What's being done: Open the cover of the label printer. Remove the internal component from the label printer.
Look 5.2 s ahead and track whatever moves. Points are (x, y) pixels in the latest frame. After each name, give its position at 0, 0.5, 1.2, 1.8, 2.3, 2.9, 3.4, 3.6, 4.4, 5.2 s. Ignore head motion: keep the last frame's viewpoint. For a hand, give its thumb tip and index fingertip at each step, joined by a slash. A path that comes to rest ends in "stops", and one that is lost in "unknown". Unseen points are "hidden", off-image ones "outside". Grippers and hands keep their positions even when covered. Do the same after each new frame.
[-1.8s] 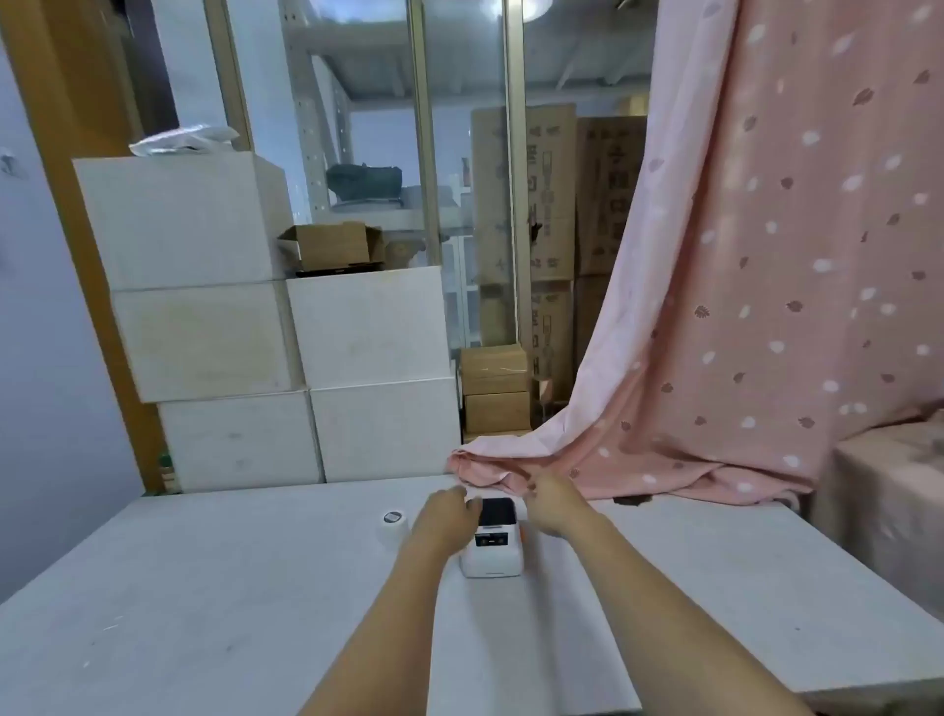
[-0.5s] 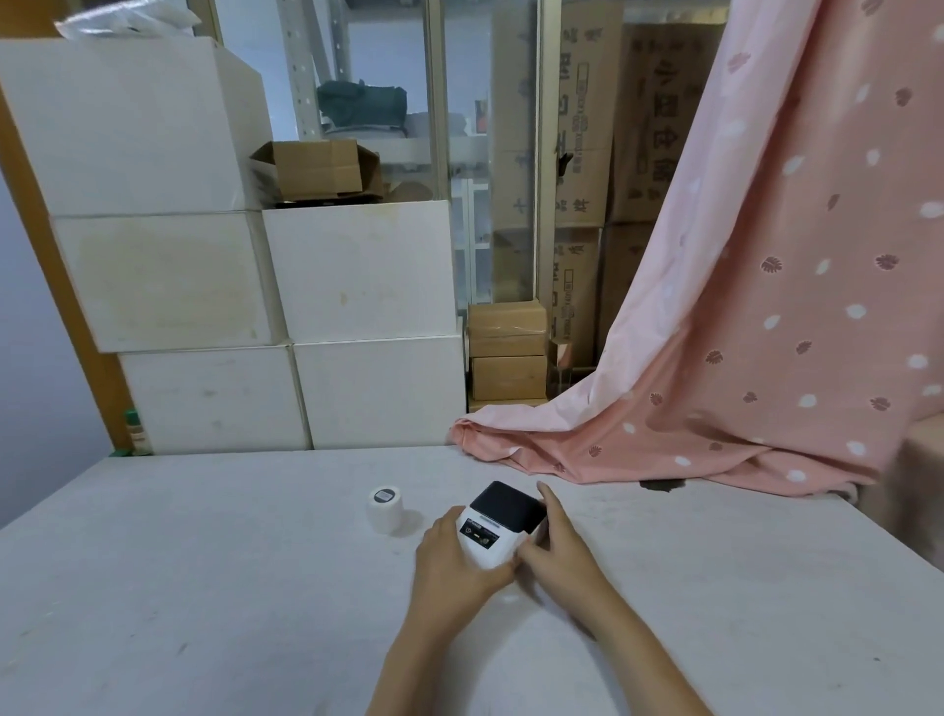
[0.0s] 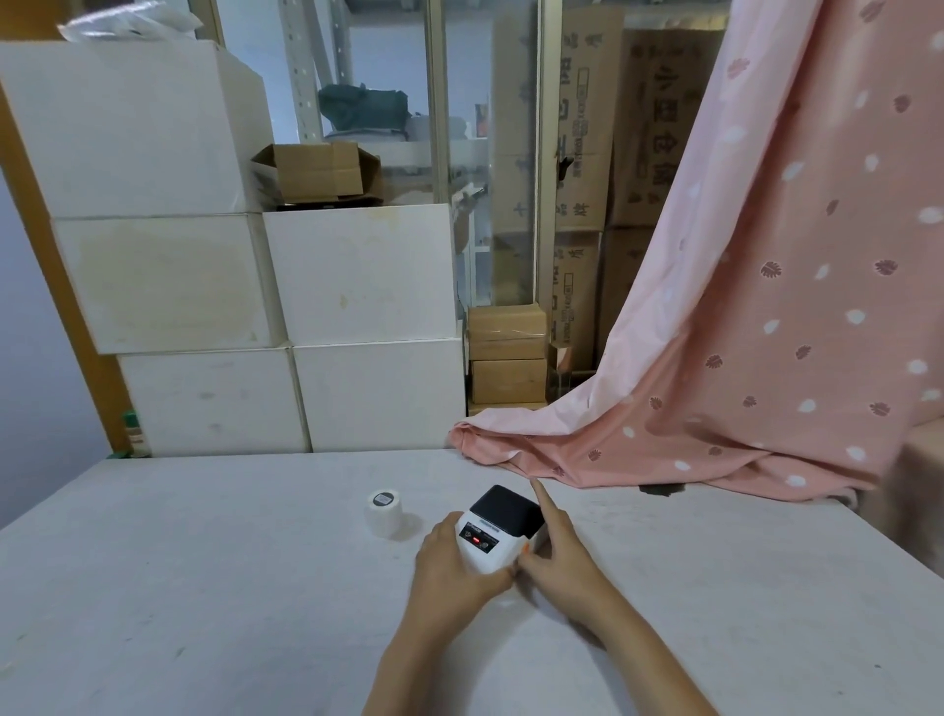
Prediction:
white label printer with black cover: (499, 530) (501, 536) (516, 565) (524, 575) (534, 575) (528, 558) (499, 546) (493, 548) (518, 553) (519, 548)
small white printer insert: hidden hidden (526, 558) (526, 558) (526, 558) (526, 558) (526, 533) (526, 523) (527, 485) hidden
left hand: (514, 569)/(485, 524) (505, 583)/(486, 532) (510, 619)/(501, 547) (507, 580)/(484, 565) (504, 616)/(517, 556) (510, 590)/(519, 556) (506, 583)/(505, 544) (503, 586)/(510, 558) (509, 576)/(510, 543) (503, 575)/(496, 547)
right hand: (521, 550)/(531, 472) (515, 575)/(527, 482) (568, 571)/(530, 506) (552, 511)/(560, 504) (566, 525)/(568, 511) (565, 600)/(543, 487) (525, 529)/(519, 528) (533, 523)/(519, 514) (529, 499)/(540, 503) (542, 515)/(558, 476)

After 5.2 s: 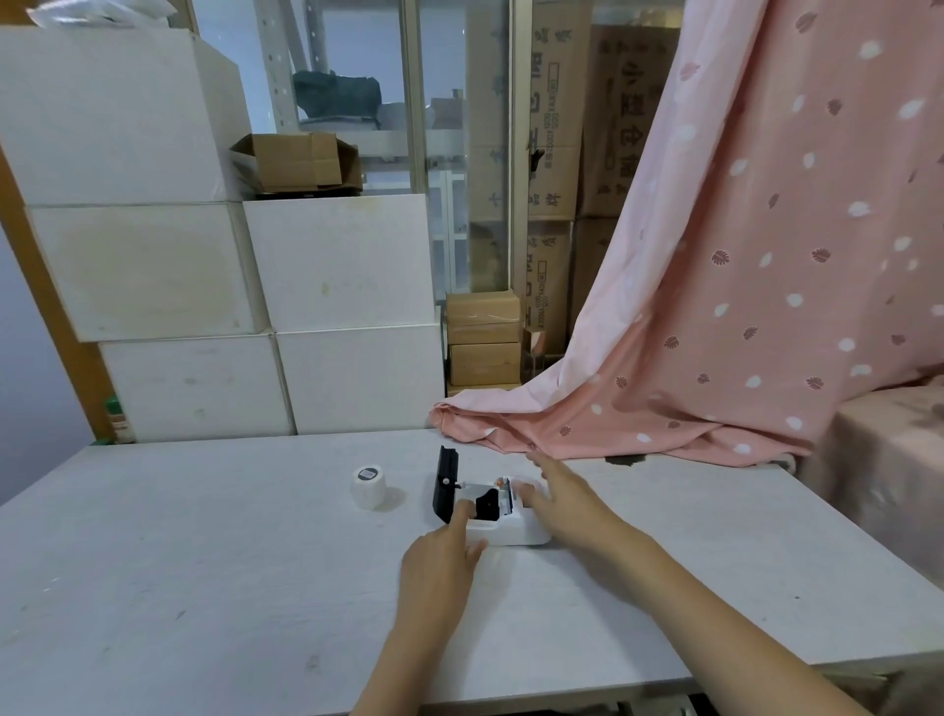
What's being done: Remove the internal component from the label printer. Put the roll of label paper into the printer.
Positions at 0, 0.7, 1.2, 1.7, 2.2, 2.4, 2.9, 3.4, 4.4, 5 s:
white roll of label paper: (369, 486) (369, 486) (367, 485) (426, 422) (489, 447) (486, 464) (485, 455) (496, 457) (490, 488) (488, 497)
left hand: (479, 536)/(473, 512) (381, 510)/(355, 447) (384, 499)/(371, 479) (446, 444)/(433, 406) (497, 462)/(485, 414) (486, 450)/(494, 442) (488, 451)/(484, 431) (494, 450)/(492, 439) (473, 523)/(474, 490) (473, 525)/(473, 502)
right hand: (514, 483)/(530, 448) (510, 455)/(526, 427) (511, 460)/(512, 437) (420, 414)/(430, 409) (490, 444)/(472, 426) (490, 461)/(466, 431) (504, 448)/(491, 423) (508, 453)/(501, 425) (492, 480)/(490, 457) (488, 499)/(481, 474)

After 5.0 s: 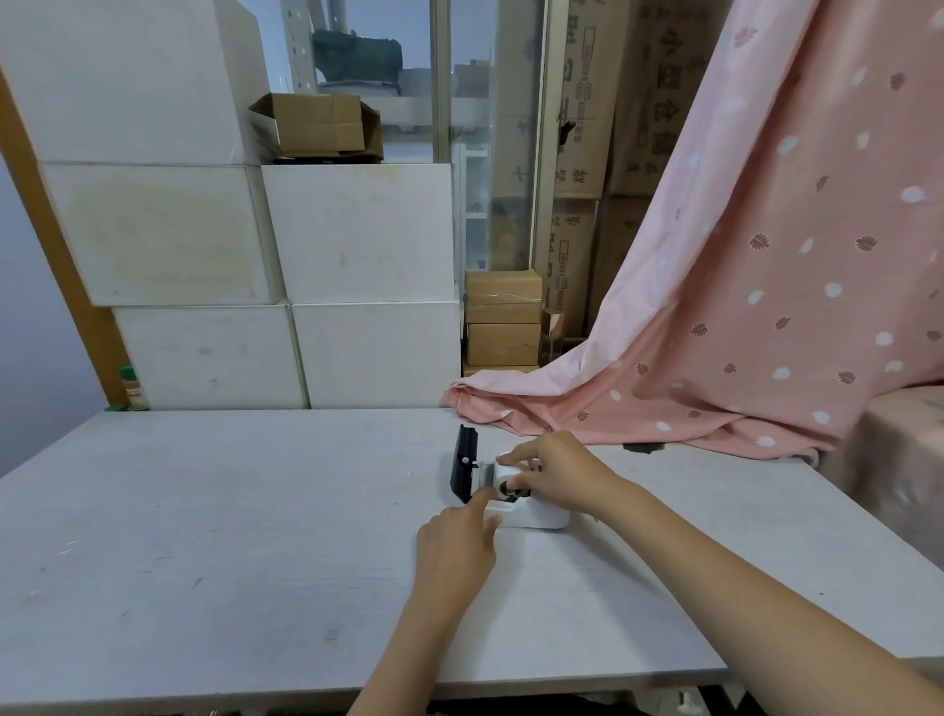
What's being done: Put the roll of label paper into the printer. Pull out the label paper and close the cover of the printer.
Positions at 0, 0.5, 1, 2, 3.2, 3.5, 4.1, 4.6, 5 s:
white label printer with black cover: (516, 502) (516, 502) (516, 502) (514, 500) (523, 500) (528, 501) (532, 496) stops
white roll of label paper: (509, 480) (508, 485) (508, 485) (510, 483) (532, 483) (532, 483) (532, 483) hidden hidden
left hand: (492, 507)/(491, 484) (494, 508)/(494, 479) (493, 507)/(483, 469) (486, 517)/(492, 494) (474, 497)/(457, 449) (482, 500)/(467, 446) (517, 528)/(518, 459) (519, 528)/(529, 474) (512, 531)/(527, 491)
right hand: (508, 481)/(499, 456) (506, 489)/(500, 468) (518, 466)/(504, 470) (520, 463)/(532, 455) (575, 476)/(585, 477) (586, 483)/(594, 485) (586, 493)/(587, 486) (582, 486)/(585, 485) (576, 461)/(578, 460)

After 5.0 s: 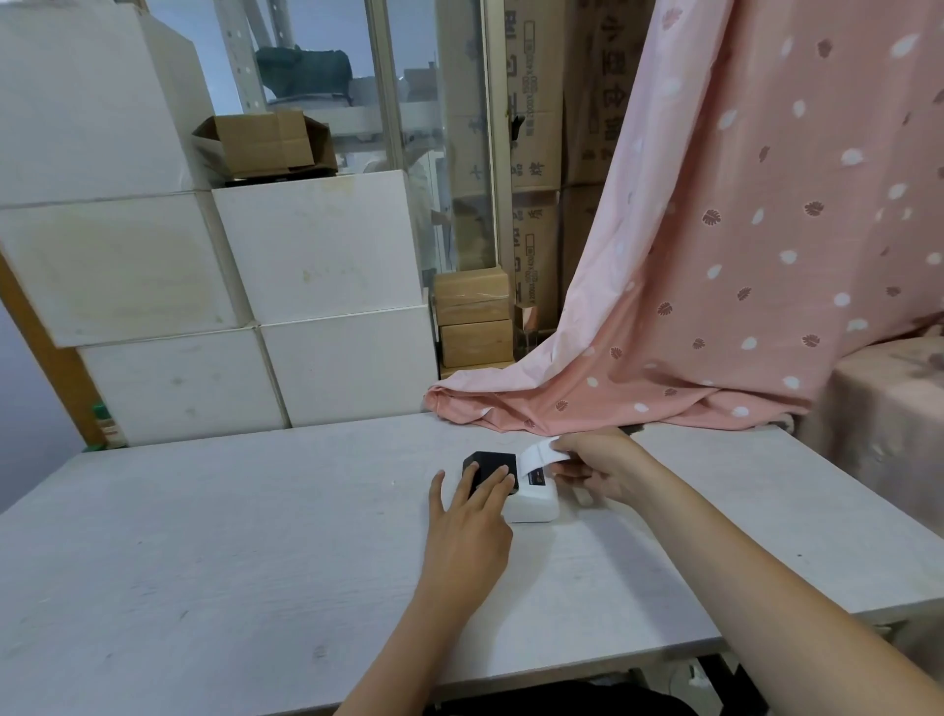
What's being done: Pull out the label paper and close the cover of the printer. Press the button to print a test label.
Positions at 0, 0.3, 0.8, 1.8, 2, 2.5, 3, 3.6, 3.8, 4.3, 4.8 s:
white label printer with black cover: (516, 490) (517, 490) (517, 486) (497, 490) stops
left hand: (496, 527)/(508, 486) (505, 524)/(509, 491) (497, 513)/(503, 474) (474, 494)/(484, 463) (474, 492)/(481, 458) (473, 491)/(481, 455) (470, 493)/(472, 454) (470, 492)/(482, 477) (471, 490)/(483, 481) (470, 492)/(482, 489) (471, 493)/(486, 491)
right hand: (553, 451)/(555, 450) (564, 449)/(548, 438) (556, 466)/(554, 418) (519, 482)/(514, 483) (509, 488)/(506, 488) (509, 487)/(503, 477) (512, 489)/(510, 473) (511, 486)/(506, 495) (515, 493)/(511, 499) stops

